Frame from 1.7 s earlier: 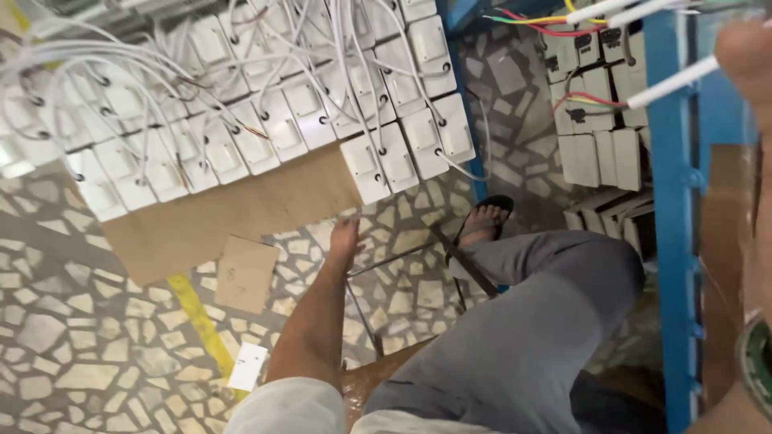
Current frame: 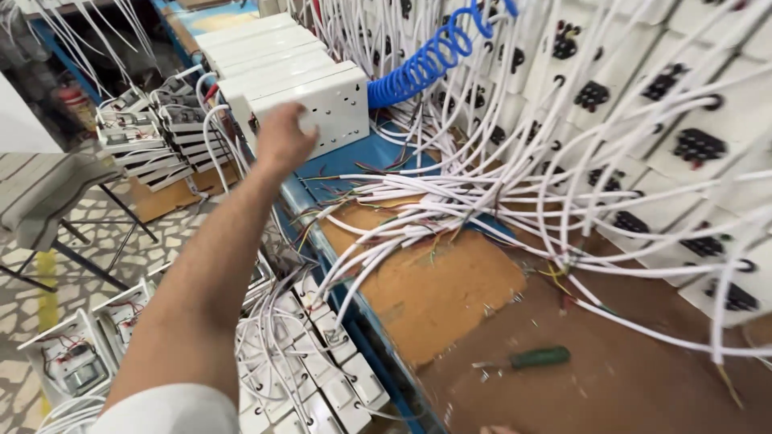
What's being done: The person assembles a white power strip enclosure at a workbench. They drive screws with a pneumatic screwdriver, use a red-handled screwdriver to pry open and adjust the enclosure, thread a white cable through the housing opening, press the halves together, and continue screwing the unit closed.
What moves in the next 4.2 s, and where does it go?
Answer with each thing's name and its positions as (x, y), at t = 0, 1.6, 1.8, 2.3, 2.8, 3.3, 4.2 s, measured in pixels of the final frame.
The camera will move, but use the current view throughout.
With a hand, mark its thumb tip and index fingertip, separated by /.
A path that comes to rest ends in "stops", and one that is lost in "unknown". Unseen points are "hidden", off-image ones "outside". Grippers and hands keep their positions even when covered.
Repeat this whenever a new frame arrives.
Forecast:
white power strip enclosure with cable: (309, 113) hidden outside outside outside outside outside

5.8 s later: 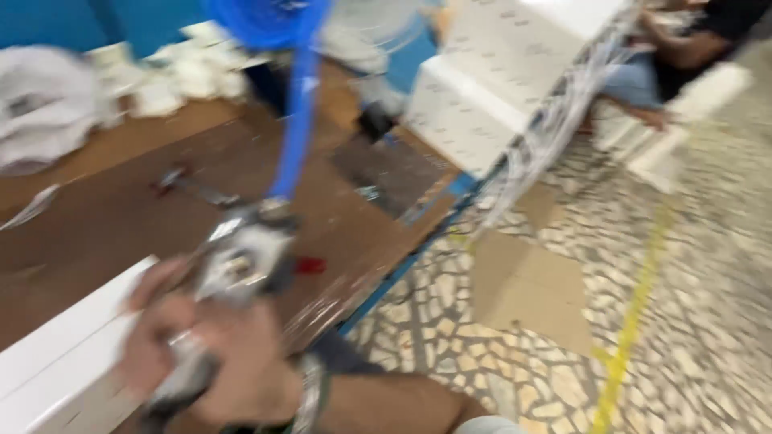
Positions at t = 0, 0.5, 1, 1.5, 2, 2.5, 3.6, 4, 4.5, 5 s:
white power strip enclosure with cable: (66, 368) (66, 368) (66, 368) (40, 398) (45, 396) (80, 391) stops
silver pneumatic screwdriver: (223, 295) (234, 273) (99, 198) (42, 172) (44, 187) (7, 199) (10, 214) (22, 197) (20, 206) (28, 200)
small screw: hidden (196, 405) (56, 340) (51, 300) (18, 308) (51, 313) (42, 318) (47, 316) (49, 314) (54, 314)
left hand: (173, 408)/(188, 387) (200, 426)/(190, 407) (132, 327)/(46, 291) (90, 319)/(41, 275) (130, 323)/(64, 279) (197, 310)/(119, 278) (196, 310)/(128, 292) stops
right hand: (178, 318)/(141, 305) (211, 267)/(155, 283) (32, 175)/outside outside outside outside outside outside outside outside

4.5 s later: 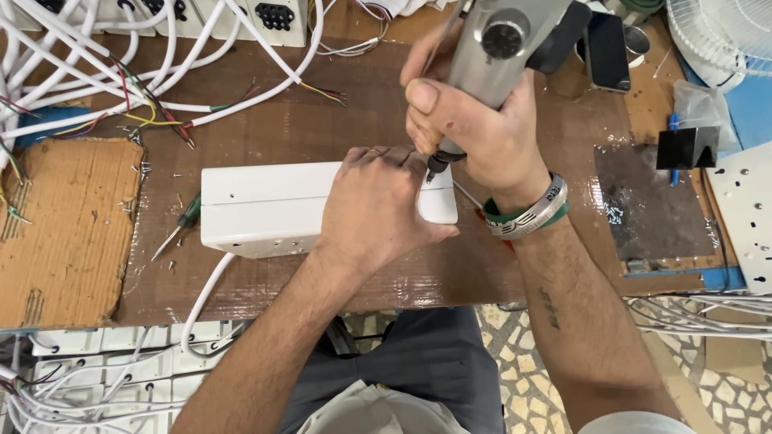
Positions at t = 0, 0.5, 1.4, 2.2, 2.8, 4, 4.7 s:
white power strip enclosure with cable: (324, 209) (325, 208) (324, 206) (321, 194) (305, 201) stops
silver pneumatic screwdriver: (489, 75) (494, 72) (496, 76) (486, 92) (407, 137) (397, 166) (362, 147)
small screw: hidden hidden hidden hidden hidden (306, 268) (243, 270)
left hand: (443, 223)/(416, 170) (443, 222)/(417, 167) (443, 222)/(414, 168) (383, 217)/(342, 160) (159, 259)/(156, 262) (304, 285)/(297, 269) (281, 280)/(215, 244)
right hand: (415, 95)/(418, 75) (424, 98)/(432, 76) (425, 103)/(434, 79) (490, 24)/(478, 19) (384, 117)/(363, 117) (381, 138)/(355, 132) (352, 118)/(323, 117)

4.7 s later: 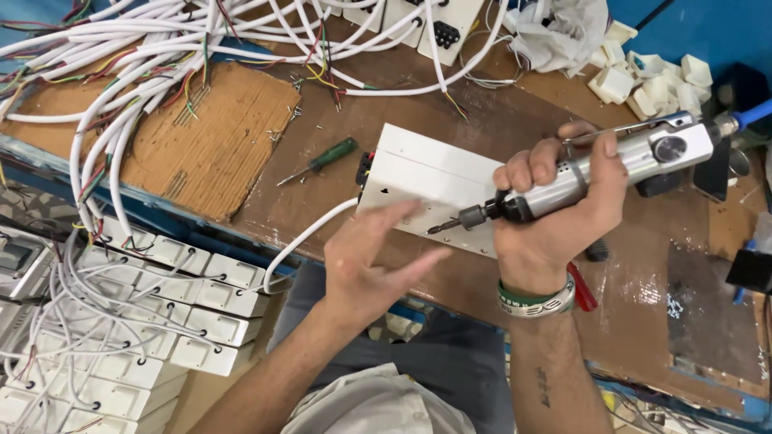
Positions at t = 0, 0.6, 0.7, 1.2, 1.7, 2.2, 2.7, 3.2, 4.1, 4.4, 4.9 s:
white power strip enclosure with cable: (461, 193) (457, 186) (455, 185) (453, 179) (454, 179) (454, 180) (450, 180) (455, 185) (458, 195) (467, 195) (456, 200)
silver pneumatic screwdriver: (603, 169) (565, 63) (544, 39) (491, 17) (475, 27) (467, 36) (478, 18) (502, 36) (601, 84) (628, 107) (623, 202)
small screw: (432, 230) (409, 144) (400, 131) (383, 123) (383, 125) (380, 122) (383, 131) (385, 130) (412, 156) stops
left hand: (436, 253)/(414, 202) (384, 127)/(395, 121) (381, 125)/(395, 128) (373, 122)/(393, 124) (371, 121)/(393, 123) (372, 122)/(393, 122) (371, 121)/(391, 121) (389, 157)/(400, 129) (397, 165)/(402, 154) stops
right hand: (610, 145)/(575, 136) (559, 43)/(530, 30) (522, 23)/(500, 9) (458, 4)/outside (408, 38)/(408, 5) (397, 47)/(400, 26) (420, 23)/outside (436, 34)/(444, 5) (575, 60)/(568, 40) (591, 90)/(583, 71) (595, 210)/(625, 203)

